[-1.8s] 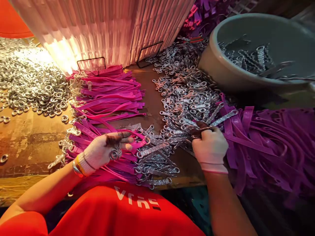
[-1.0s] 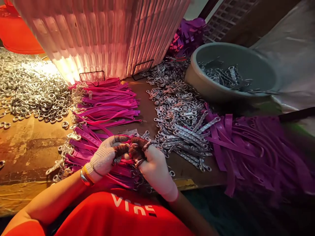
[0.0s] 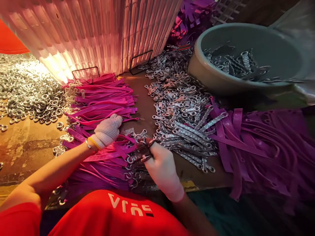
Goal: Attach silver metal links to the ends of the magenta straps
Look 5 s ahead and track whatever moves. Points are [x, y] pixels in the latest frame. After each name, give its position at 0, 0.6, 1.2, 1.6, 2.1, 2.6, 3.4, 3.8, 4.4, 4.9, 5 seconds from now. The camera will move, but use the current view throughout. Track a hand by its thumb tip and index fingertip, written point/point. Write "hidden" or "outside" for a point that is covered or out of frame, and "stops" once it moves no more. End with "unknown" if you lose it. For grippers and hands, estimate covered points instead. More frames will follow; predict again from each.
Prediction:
handful of silver rings: hidden hidden hidden hidden [105, 146] [106, 152] hidden hidden hidden hidden hidden
silver metal link: [139, 141] [130, 138] [125, 143] [119, 145] [144, 144] hidden hidden hidden hidden hidden hidden
silver metal link: hidden hidden hidden hidden [173, 139] [149, 146] [125, 154] [138, 141] [132, 140] [127, 143] [127, 143]
magenta strap: [101, 146] [99, 143] [96, 144] [92, 142] [97, 139] hidden hidden hidden hidden hidden hidden
left hand: [122, 130]/[124, 126] [121, 133]/[117, 141] [118, 146]/[116, 152] [118, 147]/[117, 152] [114, 133]/[115, 130] [118, 145]/[119, 134] [121, 157]/[125, 145] [136, 131]/[138, 129] [125, 135]/[123, 140] [118, 150]/[118, 153] [119, 147]/[118, 153]
right hand: [142, 151]/[137, 150] [137, 150]/[130, 148] [135, 153]/[131, 152] [125, 154]/[125, 154] [183, 134]/[181, 133] [160, 139]/[159, 132] [129, 162]/[127, 160] [143, 148]/[140, 150] [139, 151]/[130, 144] [132, 151]/[127, 148] [132, 152]/[127, 148]

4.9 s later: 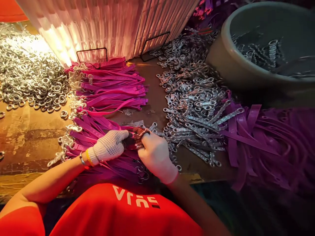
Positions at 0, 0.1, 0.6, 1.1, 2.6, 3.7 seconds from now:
silver metal link: [139, 136] [139, 136] [136, 140] [133, 139] hidden hidden
left hand: [130, 142]/[130, 146] [131, 139]/[129, 146] [131, 142]/[128, 147] [129, 141]/[128, 145] [132, 150]/[130, 132] [142, 118]/[137, 125]
right hand: [144, 143]/[138, 141] [144, 144]/[137, 140] [145, 148]/[139, 146] [137, 146]/[137, 147] [141, 154]/[129, 137] [154, 141]/[142, 132]

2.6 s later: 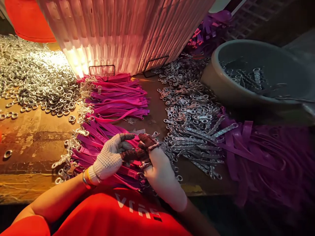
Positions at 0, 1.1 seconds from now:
left hand: [137, 153]/[135, 137] [147, 125]/[141, 131]
right hand: [144, 158]/[134, 142] [157, 147]/[146, 138]

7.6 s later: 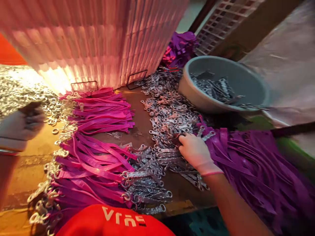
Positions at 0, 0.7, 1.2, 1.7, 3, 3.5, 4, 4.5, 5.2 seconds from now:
right hand: [183, 144]/[179, 144] [128, 149]/[123, 151] [113, 153]/[109, 152] [115, 170]/[103, 159] [120, 160]/[112, 156] [119, 163]/[114, 160] [114, 152]/[109, 151] [129, 163]/[123, 160] [141, 173]/[127, 156]

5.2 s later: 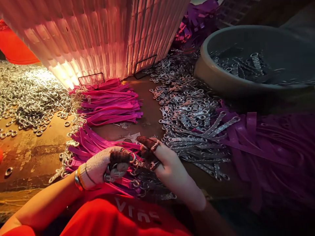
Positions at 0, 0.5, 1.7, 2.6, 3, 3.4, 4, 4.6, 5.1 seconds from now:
handful of silver rings: [111, 174] hidden hidden hidden hidden [107, 148] [115, 156] [112, 162] [113, 162]
silver metal link: hidden hidden hidden hidden hidden [173, 143] [145, 148] [129, 149] [132, 156]
magenta strap: hidden hidden [104, 121] [102, 133] [102, 131] [104, 131] hidden hidden hidden
left hand: [130, 156]/[128, 162] [135, 162]/[133, 165] [128, 117]/[127, 120] [128, 145]/[125, 153] [127, 149]/[126, 154] [117, 134]/[120, 132] [126, 141]/[130, 141] [123, 141]/[131, 145] [130, 150]/[135, 148]
right hand: [149, 158]/[134, 141] [146, 170]/[144, 169] [150, 148]/[139, 142] [140, 152]/[134, 150] [132, 154]/[134, 159] [175, 136]/[173, 133] [157, 145]/[151, 136] [133, 147]/[129, 137] [136, 150]/[128, 141]

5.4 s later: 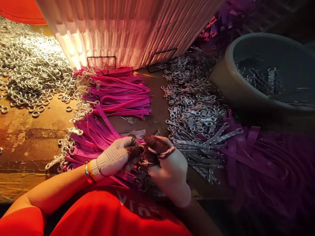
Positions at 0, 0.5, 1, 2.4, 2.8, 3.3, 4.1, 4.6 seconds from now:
handful of silver rings: [122, 156] [124, 157] hidden hidden hidden hidden [120, 149] hidden
silver metal link: [145, 154] [150, 159] [145, 146] [149, 132] [142, 134] [140, 139] [158, 144] hidden
magenta strap: hidden [110, 140] [113, 139] [118, 131] [114, 133] [112, 131] [118, 140] hidden
left hand: [144, 148]/[138, 157] [134, 138]/[142, 146] [143, 144]/[140, 147] [138, 132]/[135, 136] [137, 133]/[132, 139] [138, 141]/[135, 145] [136, 135]/[141, 137] unknown
right hand: [147, 152]/[139, 142] [150, 142]/[152, 137] [148, 151]/[142, 133] [147, 142]/[144, 140] [149, 143]/[141, 139] [141, 148]/[140, 150] [189, 148]/[179, 142] [145, 148]/[136, 141]

